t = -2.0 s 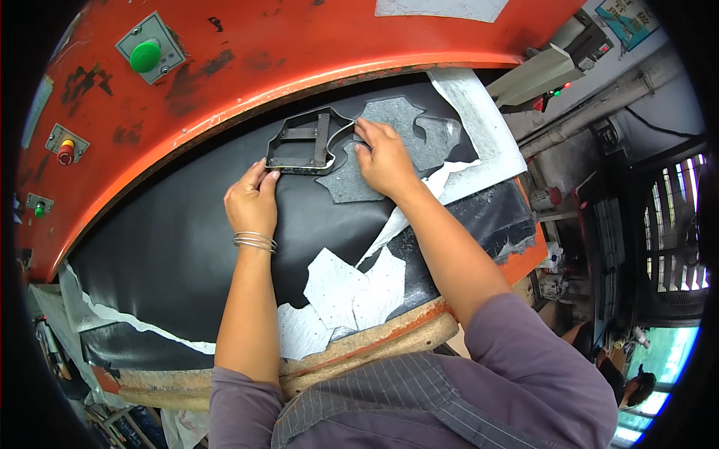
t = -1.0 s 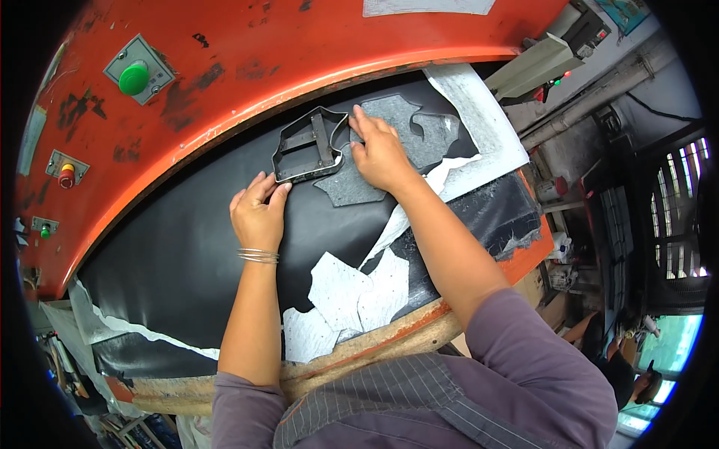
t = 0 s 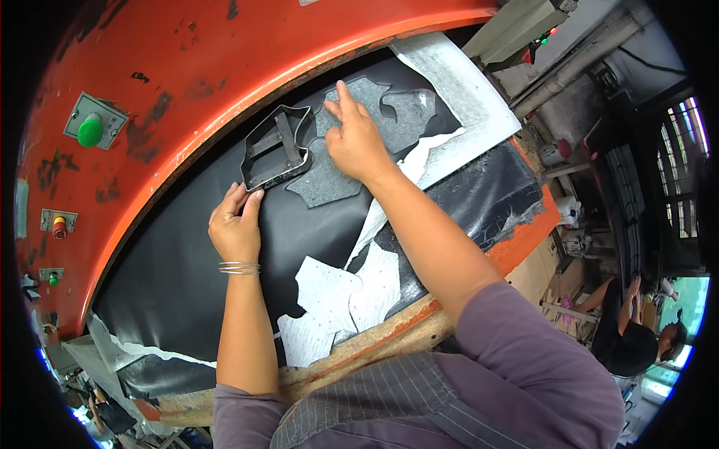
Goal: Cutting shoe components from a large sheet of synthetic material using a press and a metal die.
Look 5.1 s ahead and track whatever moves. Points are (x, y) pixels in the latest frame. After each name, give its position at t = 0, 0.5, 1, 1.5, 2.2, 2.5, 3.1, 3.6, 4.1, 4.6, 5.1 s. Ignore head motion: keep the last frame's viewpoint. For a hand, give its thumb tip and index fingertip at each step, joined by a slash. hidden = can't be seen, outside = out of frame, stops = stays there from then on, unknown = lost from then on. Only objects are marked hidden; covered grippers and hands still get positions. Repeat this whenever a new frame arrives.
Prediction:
metal cutting die: (276, 148) (276, 145) (296, 161) (296, 161) (296, 161) (305, 158) (378, 300) (402, 286) (439, 257) (372, 182) (368, 183)
sliding press table with wooden handle: (354, 355) (354, 355) (354, 355) (354, 355) (315, 422) (342, 439) stops
cut shoe piece, black with white backing: hidden hidden hidden hidden hidden hidden (313, 291) (332, 268) (328, 281) (335, 284) (445, 373)
left hand: (257, 192)/(246, 186) (256, 189)/(240, 182) (113, 295)/(104, 297) (159, 362)/(153, 351) (324, 392)/(318, 389) (280, 340)/(289, 335) (338, 316)/(365, 288) (320, 258)/(281, 238) (315, 270)/(305, 274) (351, 295)/(334, 258) (441, 375)/(438, 353)
right hand: (331, 132)/(341, 85) (325, 136)/(329, 87) (249, 197)/(257, 155) (245, 347)/(250, 317) (347, 372)/(358, 347) (254, 223)/(289, 184) (381, 369)/(382, 345) (430, 333)/(426, 330) (447, 301)/(460, 280) (380, 229)/(395, 204) (380, 228)/(391, 201)

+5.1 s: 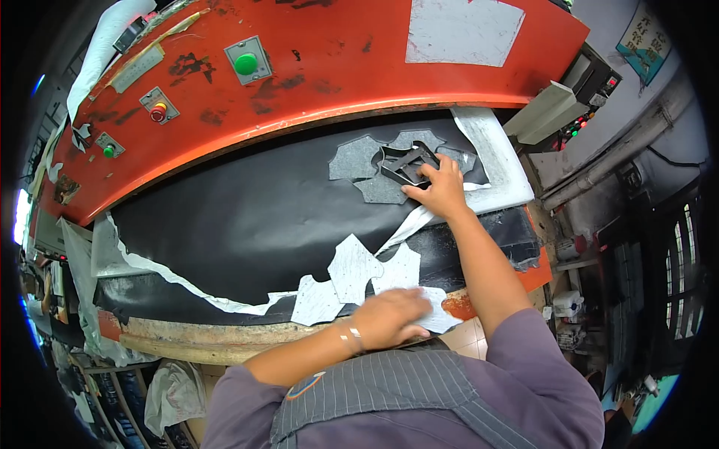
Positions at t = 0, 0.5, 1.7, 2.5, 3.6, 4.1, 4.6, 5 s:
metal cutting die: (407, 164) (323, 201) (327, 205) hidden (358, 301) (367, 400) (313, 265) (308, 255)
sliding press table with wooden handle: (286, 339) (286, 339) (286, 339) (239, 351) (310, 419) stops
cut shoe piece, black with white backing: (433, 311) (427, 384) stops
left hand: (424, 335)/(427, 310) (304, 226)/(278, 199) (291, 240)/(262, 209) (201, 308)/(200, 299) (360, 344)/(321, 285) (369, 398)/(383, 377) (292, 306)/(264, 273) (295, 286)/(267, 260)
right hand: (407, 191)/(420, 176) (342, 228)/(343, 192) (365, 216)/(373, 180) (305, 358)/(304, 328) (368, 338)/(375, 314) (379, 414)/(372, 401) (324, 251)/(336, 245) (337, 252)/(348, 225)

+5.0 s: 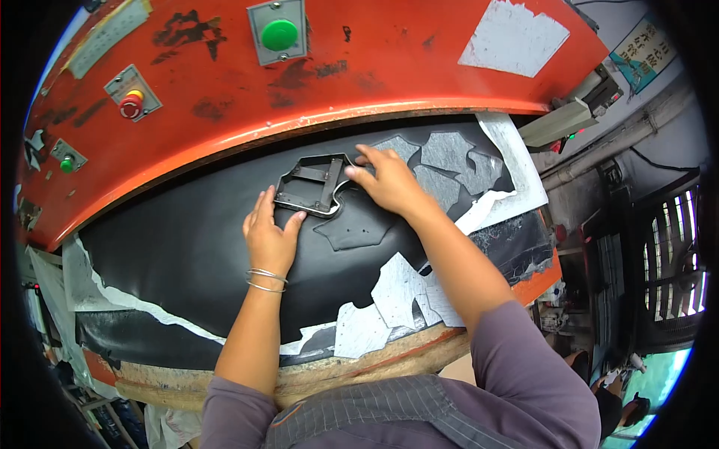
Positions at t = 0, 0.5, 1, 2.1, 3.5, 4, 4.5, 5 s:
metal cutting die: (313, 184) (314, 185) (312, 193) (312, 193) (312, 193) (312, 193) (477, 265) (348, 268)
sliding press table with wooden handle: (320, 375) (320, 375) (320, 375) (315, 394) (293, 432) stops
cut shoe piece, black with punched holes: (357, 224) (357, 224) (357, 224) (357, 224) (407, 385) (363, 402) stops
cut shoe piece, black with white backing: hidden hidden hidden hidden (331, 266) (354, 362) (416, 401) (411, 415)
left hand: (300, 217)/(270, 189) (297, 216)/(271, 192) (132, 223)/(134, 217) (325, 403)/(315, 398) (400, 403)/(373, 390) (294, 324)/(266, 297) (399, 408)/(389, 377) (289, 382)/(254, 350)
right hand: (348, 175)/(356, 152) (353, 184)/(360, 169) (358, 166)/(381, 125) (379, 397)/(364, 375) (363, 272)/(389, 239) (375, 362)/(374, 359) (475, 301)/(465, 296) (385, 304)/(382, 293)

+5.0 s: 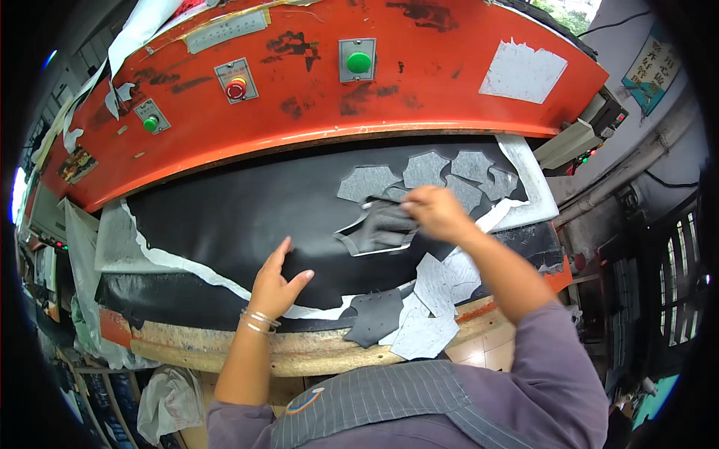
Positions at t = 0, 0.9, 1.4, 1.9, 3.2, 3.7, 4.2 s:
metal cutting die: (379, 227) (324, 255) (313, 258) (338, 246) (318, 237) (320, 260) (328, 260)
left hand: (310, 275)/(288, 244) (302, 261)/(293, 221) (301, 251)/(280, 220) (309, 256)/(295, 222) (305, 256)/(286, 228) (298, 276)/(274, 238) (298, 275)/(279, 238)
right hand: (406, 207)/(405, 203) (364, 252)/(375, 224) (364, 250)/(372, 221) (367, 247)/(377, 220) (359, 233)/(368, 200) (363, 240)/(368, 209) (365, 241)/(370, 210)

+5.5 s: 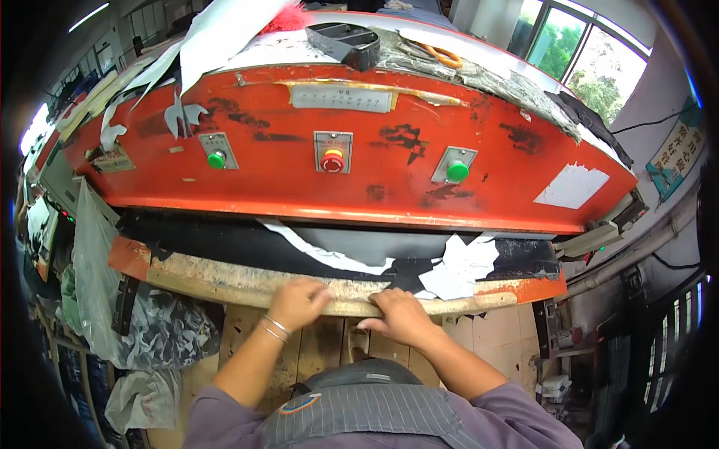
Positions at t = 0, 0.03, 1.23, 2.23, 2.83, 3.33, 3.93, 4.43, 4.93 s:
metal cutting die: hidden hidden (424, 301) (358, 266) (357, 264) (354, 269) hidden hidden (363, 314)
sliding press table with wooden handle: (331, 295) (331, 294) (318, 405) (318, 405) (318, 405) (318, 405) (318, 405) (313, 390) outside
cut shoe piece, black with white backing: hidden hidden (388, 324) outside stops
left hand: (320, 283)/(311, 269) (335, 308)/(328, 297) (404, 336)/(398, 292) (354, 300)/(323, 259) (346, 289)/(324, 256) (318, 281)/(290, 256) (207, 220)/(207, 242) (345, 396)/(326, 393) (328, 395)/(332, 394)
right hand: (369, 314)/(381, 291) (361, 328)/(372, 303) (421, 323)/(420, 295) (383, 275)/(375, 250) (391, 273)/(401, 259) (402, 271)/(424, 246) (455, 203)/(476, 179) (376, 411)/(377, 393) (335, 329)/(369, 323)

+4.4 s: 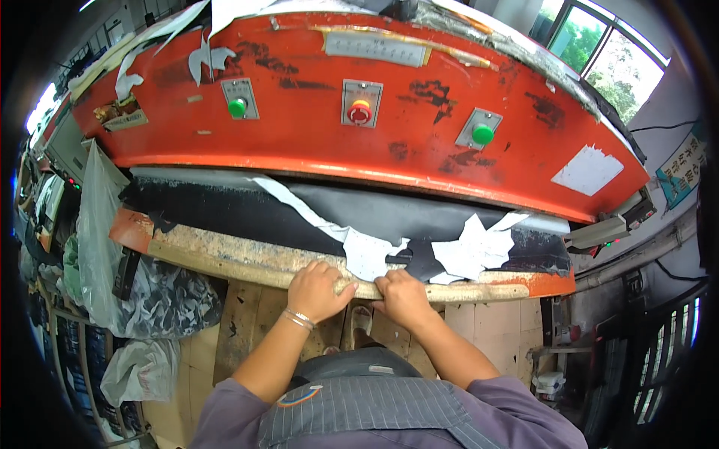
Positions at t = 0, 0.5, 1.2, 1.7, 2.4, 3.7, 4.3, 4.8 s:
metal cutting die: hidden (380, 209) (405, 305) (345, 245) (322, 260) (328, 257) hidden hidden
sliding press table with wooden handle: (326, 278) (309, 367) (309, 367) (309, 367) (309, 367) (309, 367) (309, 367) (289, 344)
cut shoe piece, black with white backing: hidden hidden (384, 317) (369, 356) stops
left hand: (353, 287)/(337, 282) (339, 284)/(342, 284) (391, 280)/(389, 269) (317, 273)/(301, 248) (305, 283)/(286, 249) (310, 286)/(282, 245) (202, 248)/(196, 269) (288, 346)/(283, 343)
right hand: (377, 306)/(381, 288) (354, 222)/(385, 219) (403, 312)/(406, 304) (364, 277)/(361, 275) (361, 273)/(365, 246) (374, 271)/(383, 241) (545, 278)/(579, 269) (315, 364)/(318, 354)

